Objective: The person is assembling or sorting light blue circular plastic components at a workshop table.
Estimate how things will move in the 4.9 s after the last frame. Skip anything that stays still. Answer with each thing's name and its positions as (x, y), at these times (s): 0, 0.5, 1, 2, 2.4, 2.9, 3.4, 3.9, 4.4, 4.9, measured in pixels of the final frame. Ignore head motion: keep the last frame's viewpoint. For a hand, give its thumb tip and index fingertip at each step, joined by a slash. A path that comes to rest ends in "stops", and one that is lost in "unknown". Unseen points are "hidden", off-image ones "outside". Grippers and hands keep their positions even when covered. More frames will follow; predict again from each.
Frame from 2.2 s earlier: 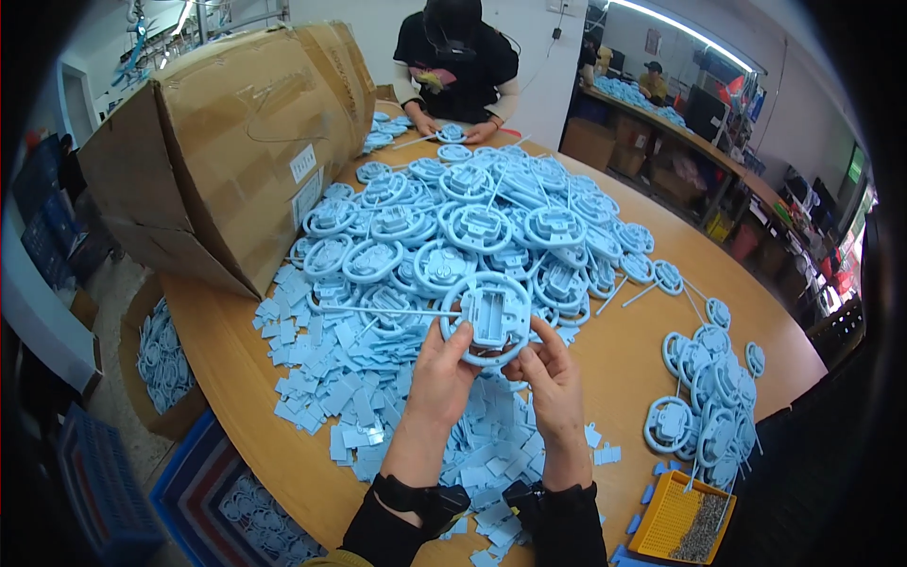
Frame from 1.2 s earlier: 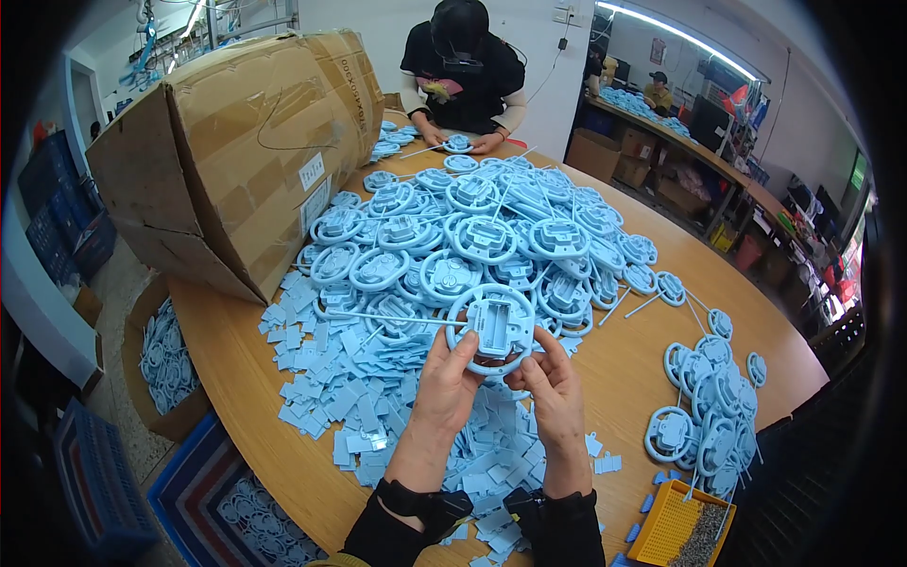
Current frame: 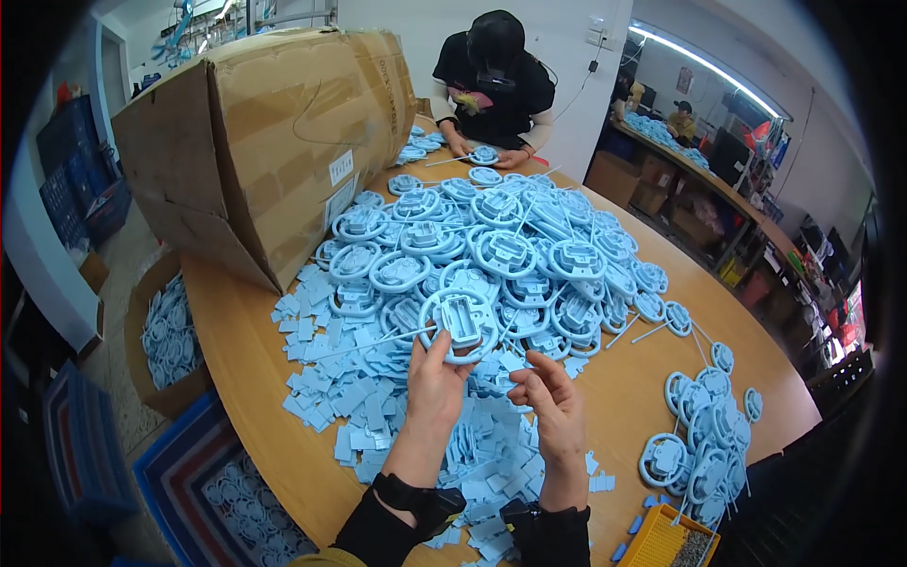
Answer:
light blue plastic wheel with rod: (458, 325) (453, 331) (418, 298) (513, 350) (534, 359) (535, 357) (544, 382) (519, 377) (534, 395) (550, 399)
small light blue battery cover: hidden hidden hidden (598, 412) (602, 395) (577, 381) (583, 392) (544, 400) (557, 418) (565, 425)
left hand: (442, 332)/(443, 314) (420, 334)/(440, 321) (389, 308)/(404, 295) (500, 352)/(506, 332) (537, 374)/(541, 341) (547, 389)/(542, 349) (559, 403)/(557, 365) (519, 367)/(533, 355) (539, 418)/(548, 373) (562, 434)/(560, 374)
right hand: (531, 377)/(529, 354) (521, 383)/(517, 364) (519, 410)/(525, 398) (613, 425)/(619, 414) (608, 420)/(617, 408) (557, 416)/(573, 403) (569, 421)/(582, 405) (563, 429)/(565, 412) (565, 434)/(585, 403) (580, 424)/(592, 390)

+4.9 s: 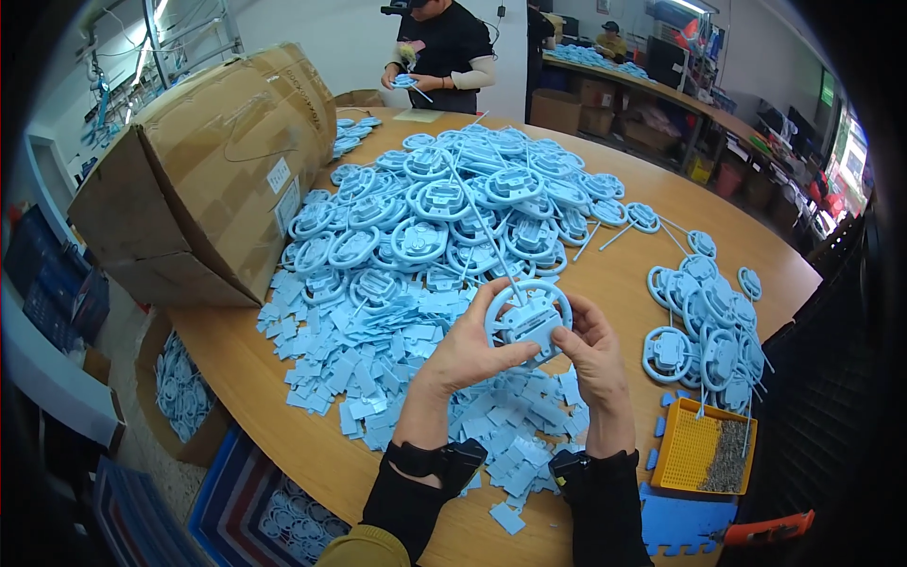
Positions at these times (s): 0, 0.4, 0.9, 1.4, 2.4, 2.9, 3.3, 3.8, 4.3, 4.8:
light blue plastic wheel with rod: (529, 322) (544, 324) (558, 321) (627, 246) stops
small light blue battery cover: (539, 336) (552, 335) (559, 333) hidden hidden hidden hidden hidden hidden hidden
light blue plastic wheel with rod: hidden hidden hidden hidden (462, 367) (470, 513) (452, 469) (452, 443) (476, 447) (519, 432)
small light blue battery cover: hidden hidden hidden hidden (520, 408) (521, 510) (522, 477) (461, 473) (476, 488) (523, 466)
left hand: (534, 344)/(519, 289) (550, 346)/(531, 298) (556, 356)/(519, 292) (361, 271)/(335, 232) (424, 425)/(444, 370) outside/(487, 533) (436, 502)/(440, 461) (446, 492)/(432, 461) (470, 501)/(448, 471) (521, 477)/(505, 439)
right hand: (553, 331)/(557, 297) (567, 333)/(577, 298) (577, 332)/(588, 302) (536, 315)/(541, 293) (534, 416)/(533, 404) (532, 511)/(529, 497) (535, 483)/(529, 476) (467, 482)/(470, 477) (494, 486)/(496, 468) (540, 470)/(543, 454)

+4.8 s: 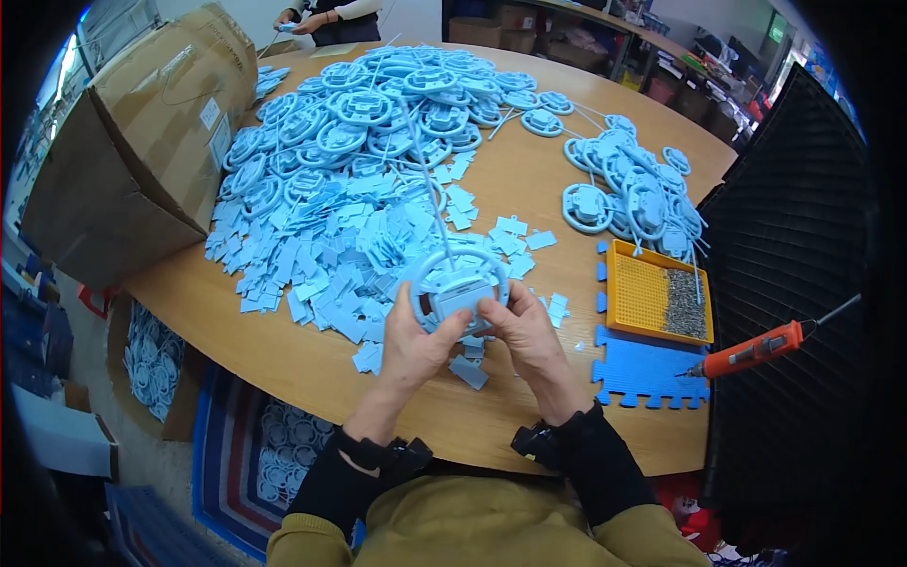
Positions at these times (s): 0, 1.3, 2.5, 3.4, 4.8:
light blue plastic wheel with rod: (461, 289) (462, 293) (561, 169) stops
light blue plastic wheel with rod: hidden hidden (333, 147) (461, 260) (399, 305)
small light blue battery cover: hidden hidden (421, 249) hidden (415, 319)
left hand: (465, 310)/(442, 280) (462, 320)/(424, 282) (350, 167)/(349, 136) (459, 253)/(399, 196) (388, 307)/(379, 290)
right hand: (481, 299)/(483, 291) (484, 300)/(481, 280) (422, 260)/(419, 239) (494, 259)/(451, 250) (435, 314)/(430, 303)

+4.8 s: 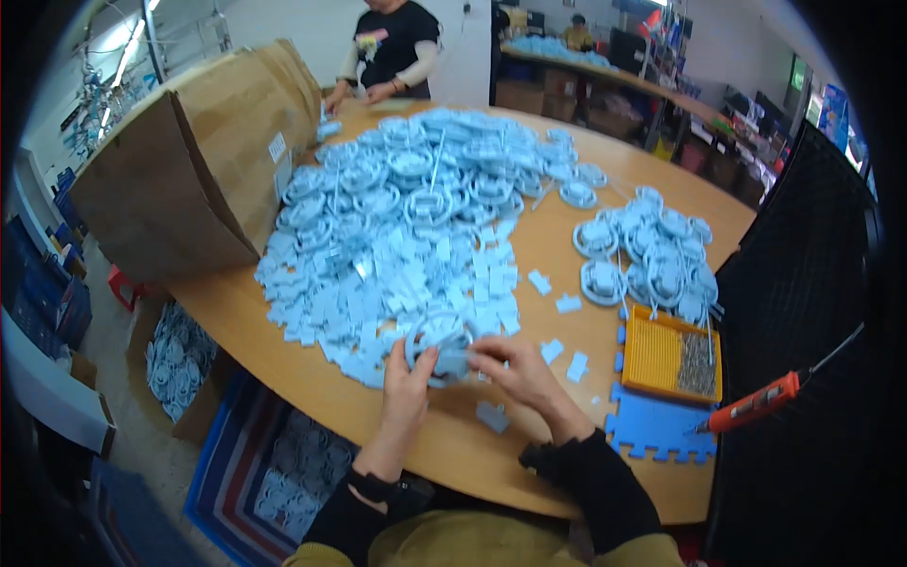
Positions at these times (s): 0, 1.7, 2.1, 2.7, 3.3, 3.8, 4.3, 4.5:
light blue plastic wheel with rod: (441, 349) (509, 322) hidden hidden hidden hidden hidden hidden
small light blue battery cover: (453, 361) (509, 334) hidden hidden hidden hidden hidden hidden
light blue plastic wheel with rod: (428, 207) (428, 207) (423, 203) (436, 222) (484, 332) (497, 332) (500, 326) hidden
small light blue battery cover: hidden hidden (568, 298) (564, 325) (526, 326) (503, 333) (502, 337) hidden
left hand: (431, 349)/(424, 333) (510, 335)/(497, 300) (424, 206)/(393, 187) (440, 225)/(424, 214) (474, 314)/(472, 311) (483, 321)/(478, 312) (487, 339)/(467, 298) (346, 235)/(327, 222)
right hand: (473, 359)/(469, 350) (526, 326)/(525, 320) (557, 292)/(566, 280) (576, 333)/(572, 323) (534, 330)/(534, 314) (518, 345)/(529, 318) (519, 334)/(524, 320) (601, 285)/(600, 276)

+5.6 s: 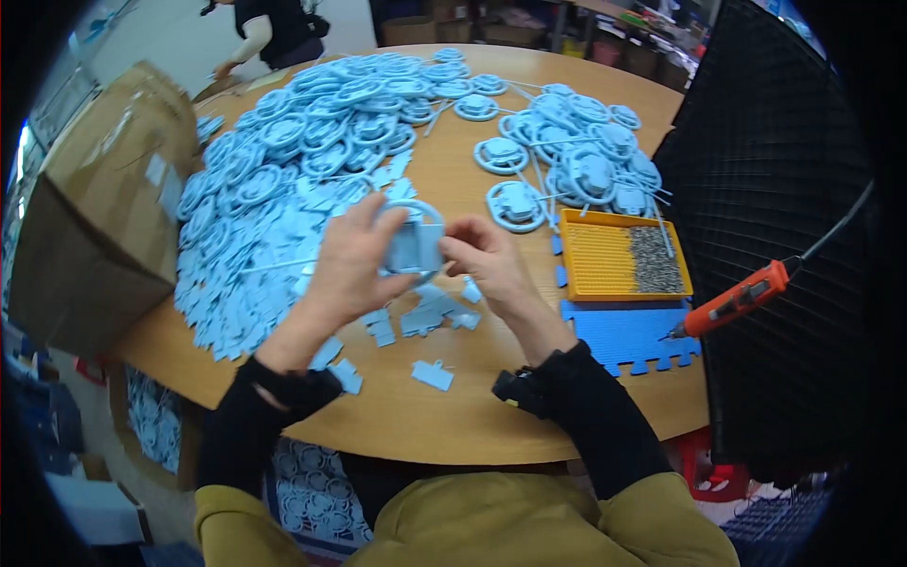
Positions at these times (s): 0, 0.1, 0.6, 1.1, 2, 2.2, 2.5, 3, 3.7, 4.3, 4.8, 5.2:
light blue plastic wheel with rod: (405, 241) (416, 254) (428, 272) (421, 282) (572, 138) hidden hidden hidden hidden hidden hidden hidden
small light blue battery cover: (431, 247) (440, 255) (434, 276) (430, 283) hidden hidden hidden hidden hidden hidden hidden hidden
light blue plastic wheel with rod: hidden hidden hidden hidden (248, 193) (253, 189) (265, 187) (306, 254) (356, 290) (563, 154) hidden hidden
small light blue battery cover: hidden hidden hidden hidden hidden hidden (400, 219) (388, 248) (365, 295) hidden hidden hidden
light blue plastic wheel with rod: hidden hidden hidden hidden (348, 196) (348, 196) (348, 196) (348, 196) (348, 196) (352, 196) (385, 205) (401, 212)
left hand: (407, 276)/(403, 215) (418, 286)/(418, 222) (435, 302)/(426, 244) (427, 271)/(412, 256) (249, 219)/(232, 201) (250, 212)/(253, 179) (254, 198)/(255, 181) (288, 266)/(298, 255) (358, 304)/(339, 280) (353, 207)/(338, 183) (370, 213)/(362, 193) (402, 213)/(391, 184)
right hand: (441, 242)/(439, 234) (448, 248)/(448, 241) (448, 269)/(460, 236) (429, 293)/(442, 246) (501, 184)/(497, 176) (428, 228)/(428, 213) (408, 229)/(404, 211) (396, 245)/(399, 238) (375, 277)/(376, 261) (510, 192)/(500, 187) (417, 217)/(413, 201) (447, 225)/(446, 215)

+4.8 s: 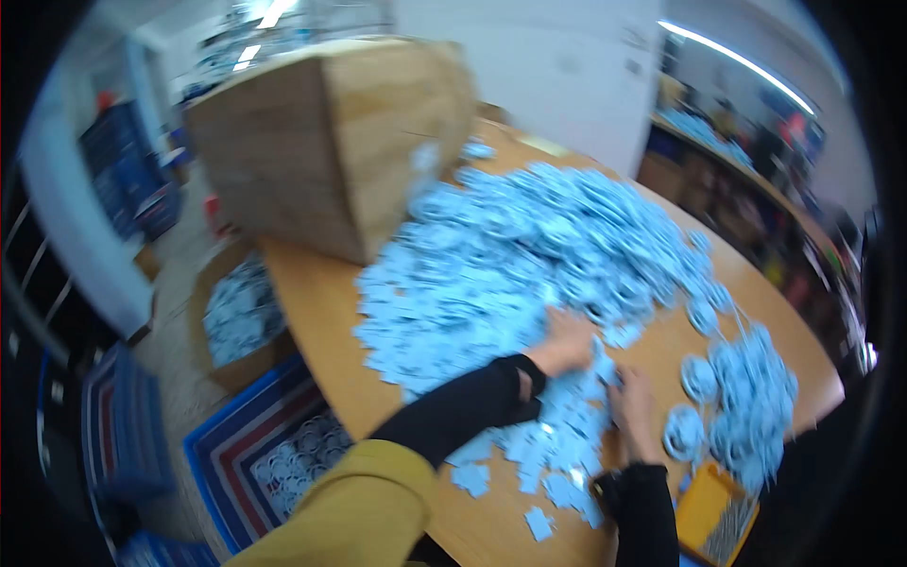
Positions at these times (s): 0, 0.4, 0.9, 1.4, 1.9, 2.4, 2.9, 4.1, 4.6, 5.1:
light blue plastic wheel with rod: (592, 354) (605, 374) (634, 408) (560, 389) (557, 414) (583, 420) hidden hidden hidden hidden
small light blue battery cover: hidden (635, 402) (617, 410) (594, 419) (566, 428) (583, 434) hidden hidden hidden hidden
left hand: (581, 355)/(584, 331) (608, 379)/(618, 350) (615, 415)/(614, 349) (547, 413)/(543, 384) (555, 438)/(550, 409) (583, 444)/(576, 406) (593, 373)/(580, 341) (602, 375)/(602, 359) (570, 357)/(569, 350) (558, 351)/(560, 348)
right hand: (611, 385)/(617, 369) (630, 411)/(633, 400) (658, 432)/(657, 414) (578, 431)/(571, 427) (571, 436)/(584, 428) (598, 437)/(601, 430) (509, 486)/(525, 463) (486, 481)/(503, 459) (470, 450)/(481, 447) (493, 438)/(499, 439)

